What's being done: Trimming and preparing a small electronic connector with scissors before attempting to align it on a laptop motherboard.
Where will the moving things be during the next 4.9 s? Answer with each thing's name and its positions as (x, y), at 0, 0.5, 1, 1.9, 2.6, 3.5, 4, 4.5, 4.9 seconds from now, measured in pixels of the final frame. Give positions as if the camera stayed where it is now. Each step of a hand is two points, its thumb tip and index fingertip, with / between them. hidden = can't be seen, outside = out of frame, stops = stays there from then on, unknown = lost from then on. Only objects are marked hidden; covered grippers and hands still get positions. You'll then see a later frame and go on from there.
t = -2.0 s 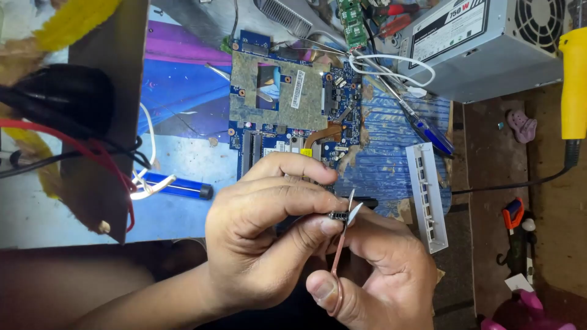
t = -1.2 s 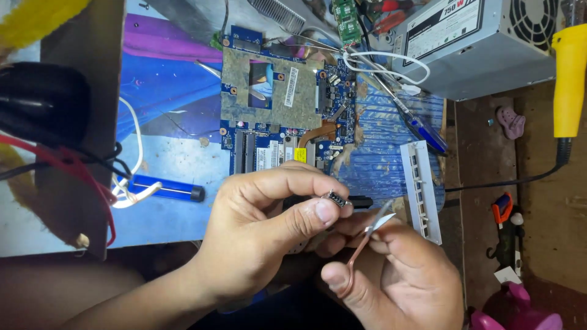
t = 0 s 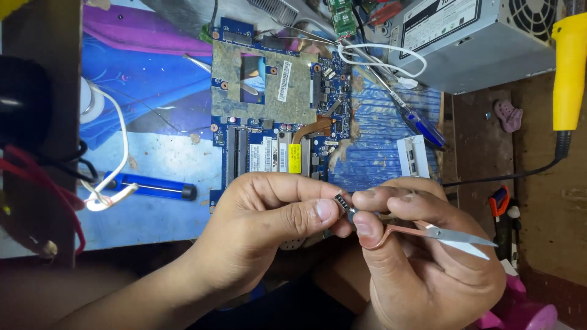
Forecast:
small metal USB connector: (344, 204) (341, 203) (338, 200) (346, 206) (336, 200) (332, 226) (344, 218) (355, 209) (348, 205)
small copper-handled scissors: (429, 233) (429, 227) (422, 221) (434, 213) (432, 237) (419, 262) (441, 246) (426, 227) (418, 232)
left hand: (330, 212)/(349, 204) (331, 206)/(346, 225) (332, 205)/(340, 228) (341, 218)/(350, 202) (337, 209)/(340, 204) (339, 237)/(329, 230) (348, 220)/(347, 213) (348, 208)/(356, 200) (345, 213)/(355, 190)
right hand: (365, 214)/(398, 202) (358, 211)/(393, 202) (354, 209)/(386, 200) (366, 215)/(395, 203) (355, 228)/(396, 214) (350, 242)/(384, 230) (371, 226)/(412, 219) (365, 212)/(402, 205) (360, 212)/(394, 207)

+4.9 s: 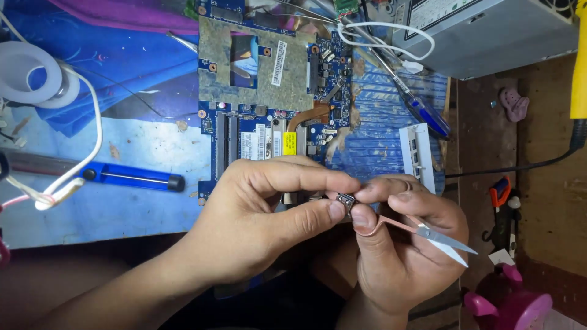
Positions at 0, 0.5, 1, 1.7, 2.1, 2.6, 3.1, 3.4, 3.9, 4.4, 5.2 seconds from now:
small metal USB connector: (346, 201) (345, 207) (347, 212) (344, 211) (340, 207) (342, 218) (333, 207) (339, 211) (341, 216) (339, 218) (330, 209)
small copper-handled scissors: (422, 231) (437, 239) (444, 235) (451, 221) (383, 233) (368, 235) (348, 232) (348, 228) (345, 232) (344, 234) (332, 225)
left hand: (342, 210)/(355, 184) (342, 216)/(348, 199) (347, 220)/(356, 200) (347, 221)/(349, 202) (343, 218)/(339, 196) (344, 222)/(345, 208) (336, 213)/(346, 197) (336, 214)/(347, 196) (339, 218)/(348, 201) (334, 213)/(346, 204) (328, 202)/(338, 196)
right hand: (359, 208)/(397, 203) (366, 218)/(409, 210) (368, 220)/(410, 206) (373, 219)/(411, 199) (340, 257)/(350, 211) (340, 234)/(339, 223) (344, 228)/(354, 206) (343, 226)/(352, 208) (339, 230)/(345, 216) (337, 240)/(338, 211) (334, 236)/(336, 219)

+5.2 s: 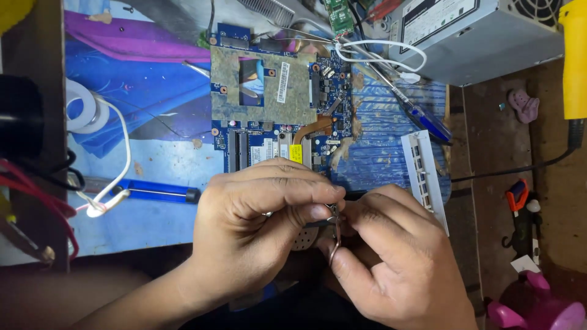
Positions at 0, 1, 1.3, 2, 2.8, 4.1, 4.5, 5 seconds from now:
left hand: (330, 204)/(339, 197) (324, 203)/(331, 212) (329, 205)/(333, 198) (334, 217)/(339, 213) (332, 213)/(331, 208) (319, 199)/(327, 211) (326, 202)/(328, 209) (317, 196)/(323, 213)
right hand: (339, 237)/(340, 221) (336, 228)/(337, 216) (332, 228)/(339, 214) (326, 234)/(342, 228) (327, 234)/(338, 221) (327, 228)/(336, 225) (319, 230)/(336, 227) (312, 232)/(338, 232)

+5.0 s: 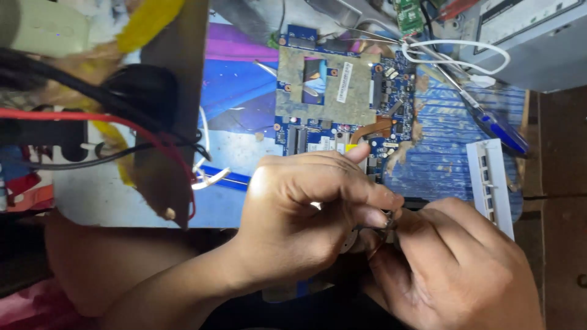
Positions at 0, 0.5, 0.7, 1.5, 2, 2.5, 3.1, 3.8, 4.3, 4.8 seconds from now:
small metal USB connector: (388, 217) (378, 198) (379, 198) (380, 192) (377, 183) (377, 182) (377, 187) (407, 205) (404, 203) (402, 202)
small copper-handled scissors: (385, 235) (443, 248) (434, 236) (413, 232) (452, 190) (448, 173) (422, 157) (430, 154) stops
left hand: (378, 197)/(387, 214) (380, 199)/(383, 190) (375, 200)/(382, 183) (377, 202)/(379, 180) (371, 193)/(378, 168) (367, 194)/(383, 166) (361, 173)/(386, 184) (390, 211)/(403, 195) (385, 204)/(397, 203) (386, 203)/(396, 223)
right hand: (369, 233)/(396, 237) (390, 241)/(400, 228) (390, 234)/(422, 205) (399, 226)/(418, 206) (445, 207)/(455, 188) (450, 200)/(474, 226) (434, 188)/(441, 203) (445, 234)/(454, 212) (411, 223)/(430, 202) (405, 217)/(420, 205)

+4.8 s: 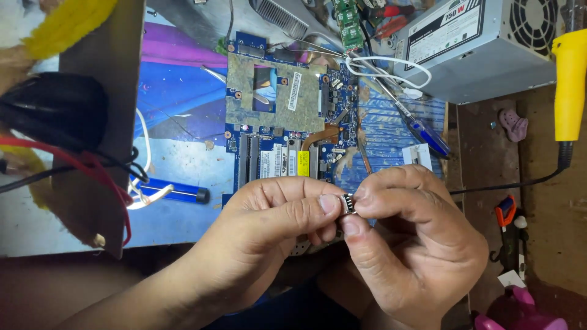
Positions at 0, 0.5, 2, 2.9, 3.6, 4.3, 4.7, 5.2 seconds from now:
small metal USB connector: (348, 204) (346, 204) (342, 204) (335, 204) (333, 202) (342, 217) (340, 216) (341, 230)
left hand: (334, 205)/(343, 223) (331, 204)/(347, 216) (335, 205)/(348, 202) (327, 202)/(341, 202) (330, 200)/(338, 196) (335, 213)/(347, 214) (335, 211)/(346, 223) (336, 225)/(336, 243)
right hand: (351, 217)/(363, 205) (350, 216)/(358, 215) (351, 203)/(363, 195) (373, 216)/(365, 195) (349, 216)/(336, 209) (356, 207)/(346, 200) (354, 207)/(344, 201) (354, 210)/(343, 217)

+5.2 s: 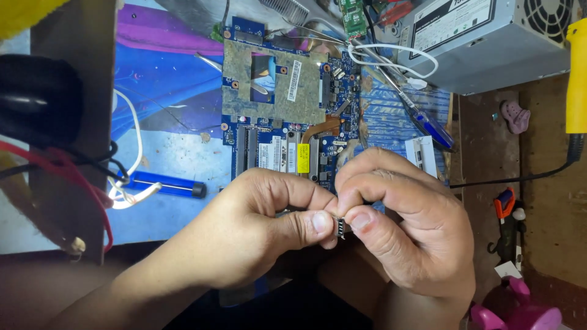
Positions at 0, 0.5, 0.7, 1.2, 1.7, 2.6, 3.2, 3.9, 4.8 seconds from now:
small metal USB connector: (340, 227) (340, 236) (341, 239) (344, 241) (341, 245) (360, 231) (317, 226) (261, 264) (255, 258)
left hand: (336, 223)/(335, 240) (338, 230)/(332, 253) (337, 235)/(330, 259) (339, 234)/(338, 259) (336, 238)/(334, 262) (343, 233)/(359, 218) (310, 237)/(312, 224) (253, 285)/(249, 251) (238, 270)/(243, 261)
right hand: (355, 208)/(343, 214) (352, 218)/(342, 225) (354, 218)/(341, 227) (357, 220)/(343, 229) (351, 225)/(340, 232) (384, 212)/(366, 193) (330, 233)/(331, 225) (273, 269)/(268, 279) (270, 263)/(270, 257)

